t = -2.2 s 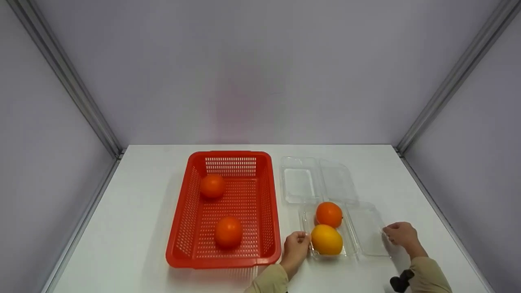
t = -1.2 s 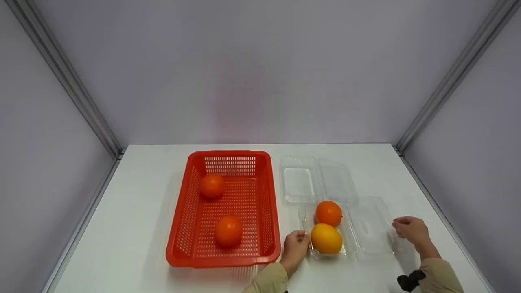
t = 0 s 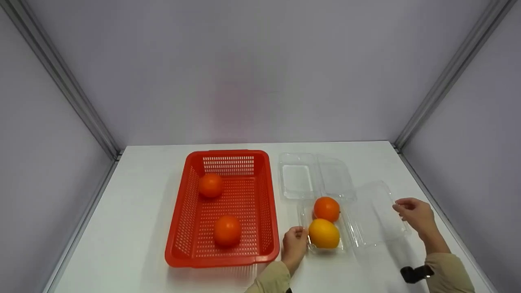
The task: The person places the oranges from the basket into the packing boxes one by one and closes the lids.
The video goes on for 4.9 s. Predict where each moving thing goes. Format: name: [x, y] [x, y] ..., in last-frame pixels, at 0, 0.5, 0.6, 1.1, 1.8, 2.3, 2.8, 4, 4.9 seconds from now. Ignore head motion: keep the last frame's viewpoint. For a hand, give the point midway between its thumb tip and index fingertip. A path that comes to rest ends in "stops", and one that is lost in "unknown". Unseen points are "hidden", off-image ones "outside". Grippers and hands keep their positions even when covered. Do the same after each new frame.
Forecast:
clear plastic clamshell box with two oranges: [344, 222] [342, 221] [342, 220] [341, 220] [339, 219] [338, 219] [335, 219] [329, 220] [326, 221]
right hand: [393, 202] [388, 196] [387, 195] [382, 193] [371, 192] [364, 193] [357, 195] [337, 201] [321, 209]

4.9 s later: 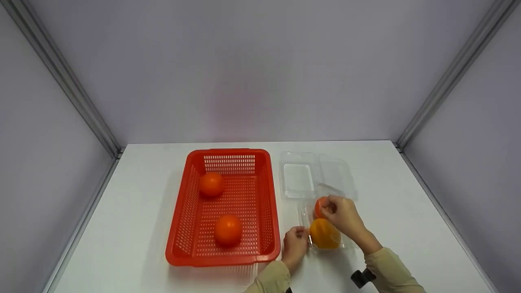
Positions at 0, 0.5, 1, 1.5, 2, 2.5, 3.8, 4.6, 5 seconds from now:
left hand: [309, 227] [308, 227] [308, 228] [308, 228] [309, 228] [311, 231] [319, 240] [313, 233] [300, 225]
right hand: [322, 208] [315, 213] [310, 217] [308, 220] [307, 219] [310, 221] [339, 215] [333, 210] [332, 207]

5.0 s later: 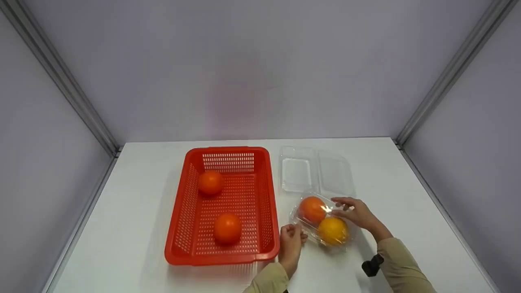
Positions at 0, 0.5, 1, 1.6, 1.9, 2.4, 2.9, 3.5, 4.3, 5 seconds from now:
right hand: [332, 205] [334, 203] [346, 206] [347, 224] [349, 230] [348, 231] [349, 230] [349, 231] [348, 230] [354, 231]

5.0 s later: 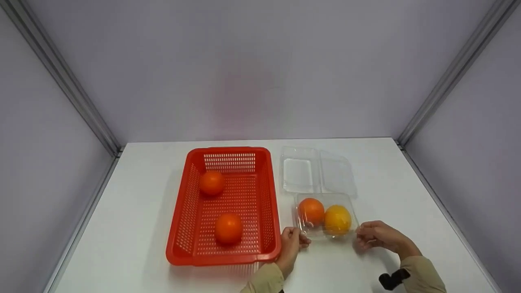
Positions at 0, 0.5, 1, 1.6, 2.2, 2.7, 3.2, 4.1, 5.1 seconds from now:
clear plastic clamshell box with two oranges: [326, 216] [342, 217] [362, 220] [373, 215] [376, 213] [376, 213] [376, 213] [381, 212] [383, 212]
left hand: [301, 228] [301, 230] [301, 231] [301, 233] [309, 235] [329, 241] [328, 232] [280, 206] [216, 196]
right hand: [356, 232] [373, 230] [391, 224] [404, 215] [407, 216] [415, 215] [403, 221] [406, 216] [401, 225]

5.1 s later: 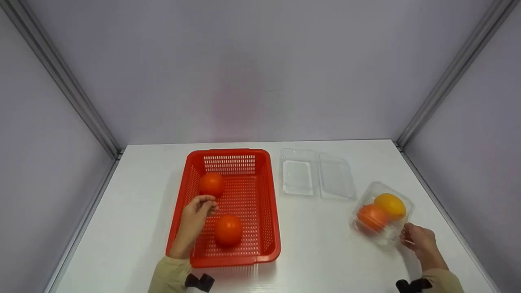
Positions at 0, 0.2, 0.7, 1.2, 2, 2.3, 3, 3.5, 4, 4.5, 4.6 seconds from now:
left hand: [216, 198] [203, 197] [178, 200] [176, 207] [180, 209] stops
right hand: [401, 226] [404, 224] [410, 219] [416, 208] [363, 195] [347, 197] [321, 189] [312, 187] [309, 189] stops

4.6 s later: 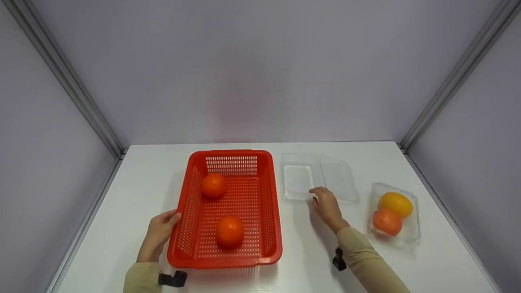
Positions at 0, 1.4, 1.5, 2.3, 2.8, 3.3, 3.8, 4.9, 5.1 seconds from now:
empty clear plastic clamshell box: [320, 178] [317, 198] stops
right hand: [311, 194] [309, 216] [308, 216] [291, 210] [282, 209] [268, 211] [256, 215] [240, 204] [236, 206]

